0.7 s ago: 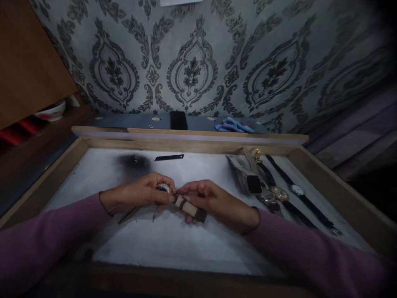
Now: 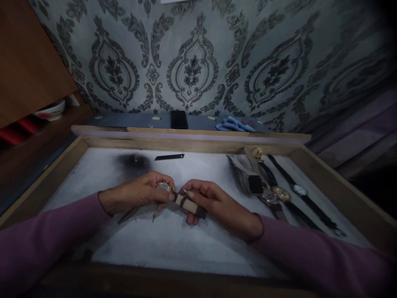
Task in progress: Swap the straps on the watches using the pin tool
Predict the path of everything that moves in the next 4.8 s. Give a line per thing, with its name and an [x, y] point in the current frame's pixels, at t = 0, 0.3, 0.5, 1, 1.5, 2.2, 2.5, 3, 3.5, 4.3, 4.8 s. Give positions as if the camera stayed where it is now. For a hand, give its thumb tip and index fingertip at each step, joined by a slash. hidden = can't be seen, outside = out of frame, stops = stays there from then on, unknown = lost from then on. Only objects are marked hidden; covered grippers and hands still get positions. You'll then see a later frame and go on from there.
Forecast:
right hand: [181, 191]/[180, 198] [180, 191]/[183, 198] [180, 192]/[180, 198] [182, 194]/[177, 195] [183, 194]/[178, 195] [183, 194]/[178, 195] [182, 196]/[179, 196] [180, 188]/[184, 195] [180, 190]/[180, 201] [181, 190]/[182, 208] [181, 190]/[182, 207]

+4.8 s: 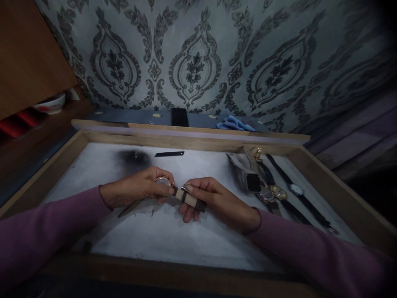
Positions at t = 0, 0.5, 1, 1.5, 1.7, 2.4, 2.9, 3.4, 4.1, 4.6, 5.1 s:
left hand: [179, 193]/[172, 191] [180, 193]/[172, 191] [180, 193]/[172, 192] [179, 193]/[173, 192] [180, 193]/[173, 192] [180, 193]/[172, 192] [180, 193]/[173, 192] [180, 192]/[173, 192] [178, 195]/[173, 194] [179, 198]/[172, 198] [178, 200]/[172, 199]
right hand: [181, 185]/[182, 202] [182, 185]/[183, 202] [182, 185]/[183, 201] [183, 185]/[185, 201] [183, 185]/[184, 200] [183, 185]/[183, 200] [182, 185]/[183, 200] [183, 185]/[184, 200] [181, 188]/[184, 202] [181, 190]/[185, 209] [181, 191]/[186, 213]

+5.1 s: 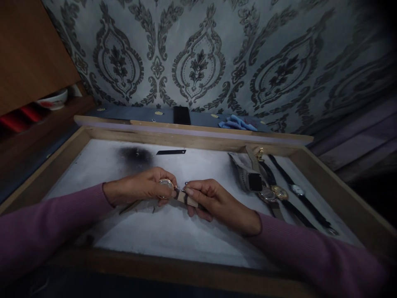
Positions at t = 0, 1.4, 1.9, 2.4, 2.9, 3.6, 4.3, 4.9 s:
thin metal pin tool: [185, 190] [184, 190] [185, 189] [193, 191] [195, 190] [196, 189] [196, 187] [198, 179]
left hand: [180, 198]/[174, 196] [175, 197]/[171, 199] [175, 202]/[173, 196] [175, 201]/[171, 197] [176, 200]/[171, 198] [178, 198]/[173, 197] [176, 192]/[173, 195] [171, 193]/[176, 191]
right hand: [183, 189]/[187, 211] [182, 190]/[185, 207] [182, 187]/[185, 204] [180, 192]/[184, 202] [181, 191]/[185, 201] [183, 190]/[187, 201] [184, 186]/[187, 197] [187, 184]/[187, 185]

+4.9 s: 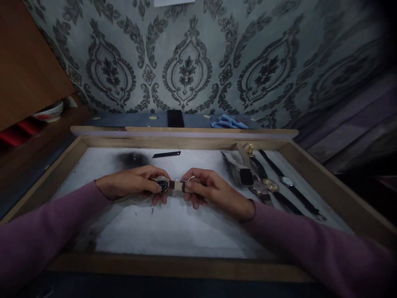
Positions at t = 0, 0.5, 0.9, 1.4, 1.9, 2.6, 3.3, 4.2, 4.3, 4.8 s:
watch with beige and brown strap: [163, 184] [162, 189] [169, 197] [167, 200] [168, 191] [181, 193] [191, 200] [191, 198] [192, 194] [190, 195]
thin metal pin tool: [192, 178] [196, 180] [204, 184] [207, 186] [206, 197] [215, 203] [206, 204] [189, 199] [172, 191] [153, 211]
left hand: [167, 193]/[171, 191] [164, 197]/[167, 193] [149, 202]/[158, 187] [136, 192]/[134, 187] [140, 176]/[135, 171] [168, 195]/[169, 190] [177, 212]/[190, 217] [180, 203]/[172, 211] [168, 197]/[159, 205] [175, 171]/[174, 167]
right hand: [181, 183]/[182, 185] [185, 183]/[186, 187] [193, 185]/[193, 191] [193, 187]/[196, 193] [192, 200]/[191, 207] [196, 204]/[201, 213] [197, 201]/[200, 210] [185, 203]/[187, 206] [187, 200]/[189, 194] [184, 204]/[194, 189]

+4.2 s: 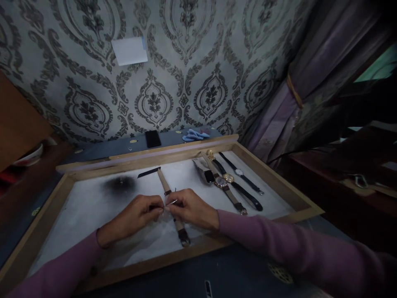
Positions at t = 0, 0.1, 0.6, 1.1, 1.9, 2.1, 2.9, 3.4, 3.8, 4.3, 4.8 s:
watch with beige and brown strap: [171, 203] [172, 200] [172, 201] [174, 198] [168, 192] [170, 191] [165, 193] [164, 195] [164, 196] stops
thin metal pin tool: [169, 204] [156, 201] [144, 221] stops
left hand: [163, 208]/[159, 217] [154, 207]/[149, 216] [158, 185]/[157, 182] [161, 186]/[166, 186] [150, 186]/[153, 190] [150, 180]/[162, 180] [172, 180]/[168, 190] [173, 190]/[168, 197] [175, 188]/[169, 193] [175, 188]/[170, 194] [165, 185]/[165, 187]
right hand: [167, 208]/[169, 210] [169, 205]/[170, 200] [169, 210]/[175, 196] [177, 205]/[176, 195] [186, 197]/[180, 189] [182, 191]/[182, 184] [179, 187]/[177, 181] [178, 188]/[176, 181] [177, 192]/[173, 182] [174, 195]/[174, 187] [174, 194]/[176, 187]

